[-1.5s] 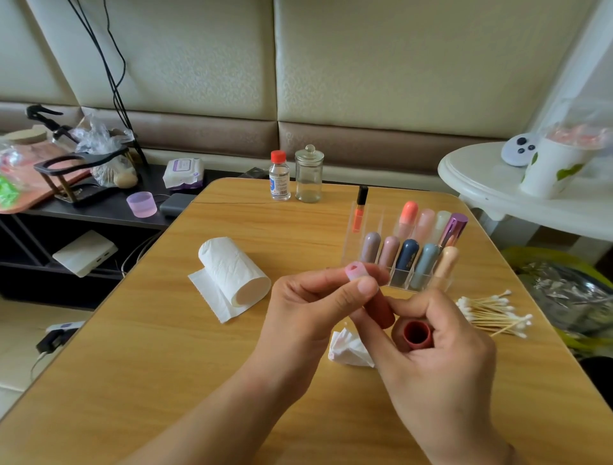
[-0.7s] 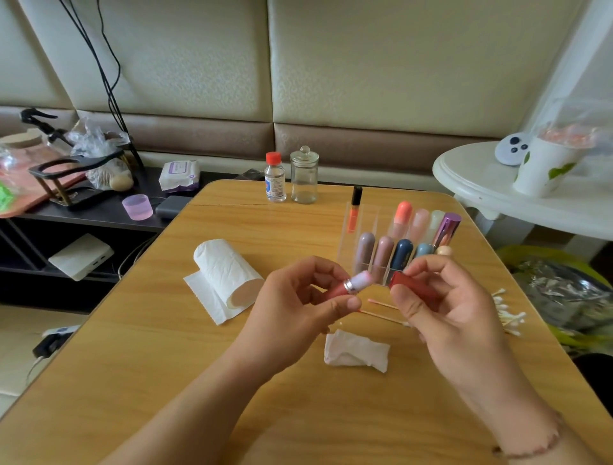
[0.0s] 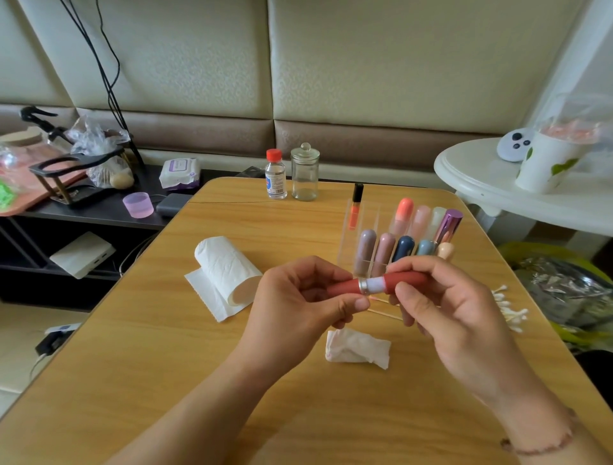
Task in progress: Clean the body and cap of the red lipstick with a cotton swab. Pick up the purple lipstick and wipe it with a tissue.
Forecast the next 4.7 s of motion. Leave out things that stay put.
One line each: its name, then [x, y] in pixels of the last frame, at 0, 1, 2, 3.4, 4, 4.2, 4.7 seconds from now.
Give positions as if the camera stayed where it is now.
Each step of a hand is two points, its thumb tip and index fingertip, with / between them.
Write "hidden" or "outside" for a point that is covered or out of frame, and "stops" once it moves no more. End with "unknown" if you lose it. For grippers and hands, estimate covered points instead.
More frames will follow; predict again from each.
red lipstick body: [354, 287] [364, 296] [339, 259] stops
red lipstick cap: [405, 282] [407, 289] [346, 235] stops
light purple lipstick body: [362, 267] [362, 267] [362, 267] [356, 297] [381, 272] [378, 271] [363, 277]
light purple lipstick cap: [366, 243] [366, 243] [366, 243] [327, 272] [303, 262] [324, 284] [312, 285]
left hand: [369, 308]/[351, 285] [369, 303]/[370, 291] [332, 270]/[331, 263] [334, 258]/[347, 266] [300, 253]/[320, 241] [332, 265]/[348, 261] [358, 274]/[360, 277]
right hand: [395, 291]/[384, 275] [395, 280]/[384, 291] [342, 241]/[344, 230] [345, 310]/[346, 285] [381, 290]/[364, 270] [385, 272]/[369, 270] [356, 306]/[384, 286]

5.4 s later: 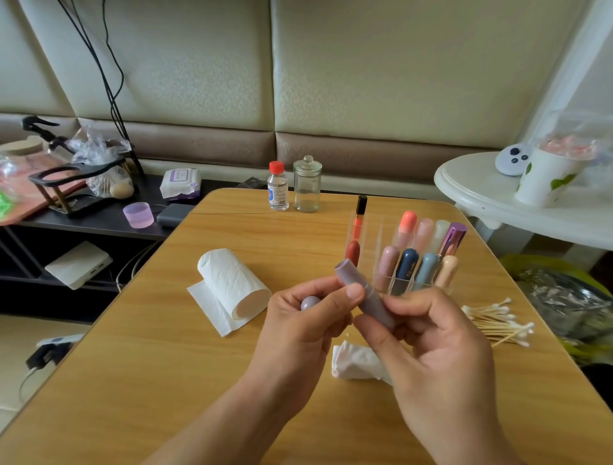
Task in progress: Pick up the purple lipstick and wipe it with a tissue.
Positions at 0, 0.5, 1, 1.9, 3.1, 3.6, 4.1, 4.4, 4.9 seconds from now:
light purple lipstick body: [367, 294] [366, 296] [368, 300] [357, 295] [333, 280] [379, 316] [385, 319] [387, 319] [383, 315]
light purple lipstick cap: [310, 304] [310, 302] [309, 301] [307, 300] [306, 293] [343, 319] [347, 322] [349, 324] [343, 318]
crumpled white tissue: [359, 362] [359, 362] [359, 362] [359, 362] [358, 371] [402, 300] [417, 307] [419, 308] [416, 313]
left hand: [363, 294]/[371, 289] [364, 295]/[370, 290] [363, 293]/[369, 290] [361, 294]/[366, 297] [335, 274]/[354, 283] [384, 313]/[388, 315] [397, 321]/[391, 315] [395, 334]/[388, 317] [391, 314]/[392, 310]
right hand: [361, 305]/[378, 306] [359, 323]/[380, 313] [402, 322]/[355, 308] [372, 310]/[344, 331] [341, 354]/[350, 346] [419, 295]/[398, 294] [403, 299]/[390, 304] [397, 298]/[392, 307] [398, 301]/[387, 299]

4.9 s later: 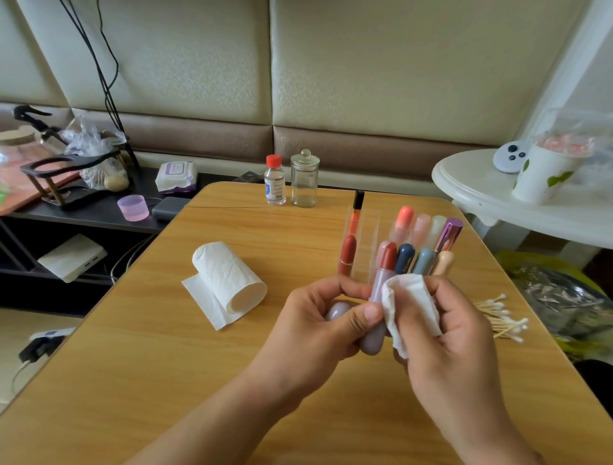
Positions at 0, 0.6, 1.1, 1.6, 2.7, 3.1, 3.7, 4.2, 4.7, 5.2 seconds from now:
light purple lipstick body: [378, 309] [379, 297] [385, 310] [400, 323] [351, 284] [359, 291] [359, 292] [363, 296] stops
light purple lipstick cap: [338, 312] [335, 311] [344, 321] [340, 315] [309, 292] [312, 294] stops
crumpled white tissue: [412, 307] [392, 293] [375, 293] [392, 331] [352, 299] [358, 312] [358, 311] [355, 318] stops
left hand: [387, 308]/[387, 304] [390, 313]/[382, 302] [399, 332]/[384, 274] [387, 305]/[403, 308] [350, 268]/[361, 280] [356, 281]/[367, 285] [357, 273]/[372, 279] [345, 284]/[364, 292] [348, 287]/[365, 294] [354, 276]/[368, 283]
right hand: [394, 295]/[383, 293] [400, 299]/[379, 273] [386, 301]/[365, 311] [417, 313]/[405, 235] [367, 317]/[345, 312] [392, 296]/[358, 350] [374, 316]/[351, 341] [381, 298]/[355, 359] [380, 287]/[372, 372] [392, 278]/[368, 358]

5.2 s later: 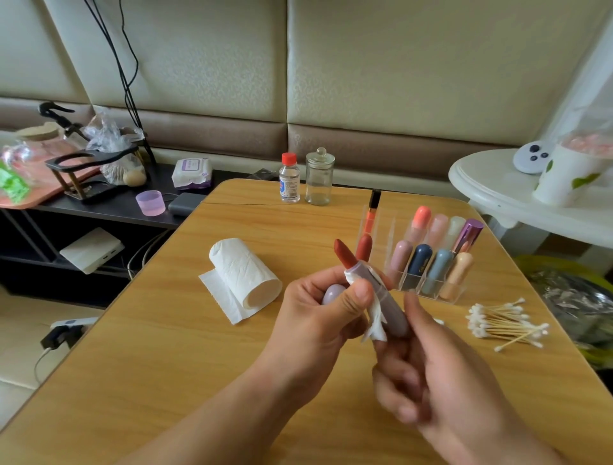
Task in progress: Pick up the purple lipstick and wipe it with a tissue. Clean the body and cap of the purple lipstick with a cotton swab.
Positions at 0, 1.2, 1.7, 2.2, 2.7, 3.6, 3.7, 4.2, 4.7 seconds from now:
light purple lipstick body: [382, 296] [389, 301] [454, 257] [397, 281] [376, 278] [381, 285] [383, 287] [391, 297] [401, 304]
light purple lipstick cap: [333, 293] [339, 296] [343, 329] [350, 307] [341, 301] [343, 306] [345, 308] [349, 315] [355, 320]
crumpled white tissue: [374, 319] [378, 326] [368, 350] [376, 357] stops
wooden cotton swab: [521, 337] [521, 337] [521, 337] [521, 337] [521, 337] [436, 298] [439, 306] [451, 288] [448, 302]
left hand: [374, 275]/[386, 282] [382, 296]/[392, 298] [372, 334]/[354, 343] [403, 301]/[416, 290] [388, 292]/[394, 298] [387, 292]/[394, 317] [388, 296]/[395, 322] [394, 306]/[399, 323] [405, 320]/[402, 343]
right hand: [412, 279]/[385, 358] [395, 291]/[398, 348] [469, 270]/[426, 293] [393, 290]/[369, 334] [519, 362]/[506, 340] [408, 294]/[394, 286] [406, 300]/[400, 299] [431, 285]/[420, 274] [426, 295]/[420, 297]

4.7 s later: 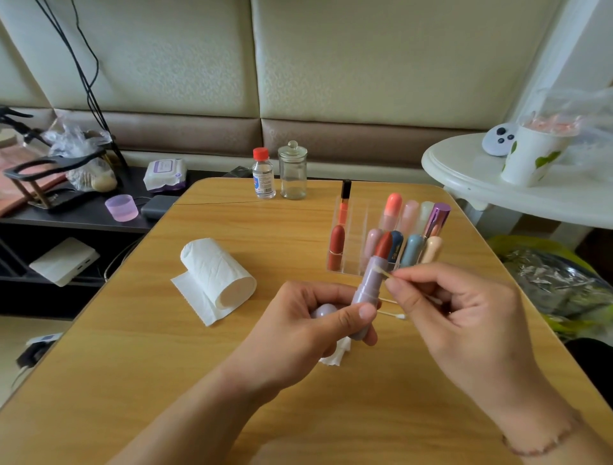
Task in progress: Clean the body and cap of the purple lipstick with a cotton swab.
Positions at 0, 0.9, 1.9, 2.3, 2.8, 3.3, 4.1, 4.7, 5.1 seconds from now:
light purple lipstick body: [369, 291] [363, 297] [361, 291] [362, 302] [363, 302] [366, 304] [364, 304] stops
light purple lipstick cap: [325, 312] hidden hidden hidden [324, 315] [330, 325] [325, 319] hidden hidden
wooden cotton swab: [410, 286] [403, 306] [398, 305] [412, 293] [410, 300] [403, 304] [405, 310] [402, 313] [409, 304]
left hand: [372, 307]/[372, 330] [366, 306]/[371, 338] [371, 307]/[370, 311] [374, 303]/[372, 325] [372, 301]/[369, 340] [385, 353]/[386, 334] [372, 332]/[360, 305] [363, 318]/[368, 313] [358, 319]/[372, 317]
right hand: [392, 280]/[386, 283] [378, 300]/[381, 301] [380, 299]/[377, 290] [394, 293]/[392, 287] [390, 298]/[389, 294] [385, 299]/[388, 294] [391, 300]/[389, 296] [386, 301]/[387, 300] [390, 295]/[390, 299]

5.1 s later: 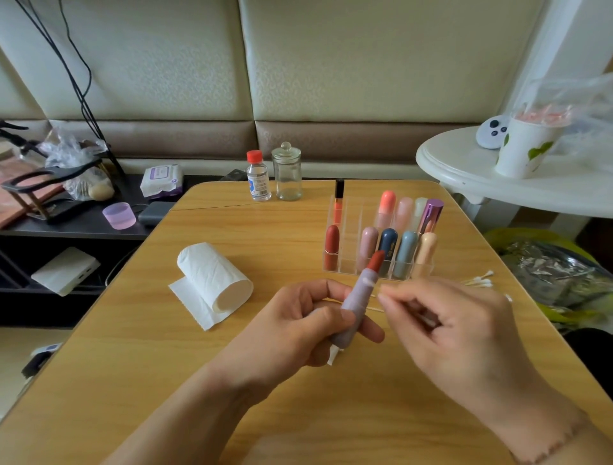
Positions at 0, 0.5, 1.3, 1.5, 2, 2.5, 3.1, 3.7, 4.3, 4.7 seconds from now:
light purple lipstick body: [355, 305] [361, 289] [361, 286] [362, 288] [362, 289] [364, 290] [365, 289] [359, 291] [396, 271] [388, 283]
light purple lipstick cap: hidden hidden [309, 302] [310, 303] [308, 302] [310, 303] [312, 304] [310, 300] [308, 297] [341, 320]
wooden cotton swab: [402, 301] [392, 284] [406, 275] [400, 292] [403, 299] [395, 289] [404, 280] [385, 296] [429, 263] [421, 271]
left hand: [352, 318]/[367, 315] [364, 308]/[361, 246] [350, 299]/[370, 304] [350, 299]/[370, 305] [350, 302]/[372, 316] [354, 297]/[375, 321] [361, 305]/[356, 307] [355, 291]/[362, 325] [324, 286]/[328, 287] [356, 307]/[374, 299]
right hand: [384, 294]/[385, 297] [359, 311]/[352, 304] [399, 268]/[388, 270] [386, 277]/[381, 288] [393, 280]/[386, 290] [373, 291]/[369, 322] [401, 268]/[381, 294] [379, 282]/[373, 313] [409, 273]/[392, 291] [378, 293]/[374, 288]

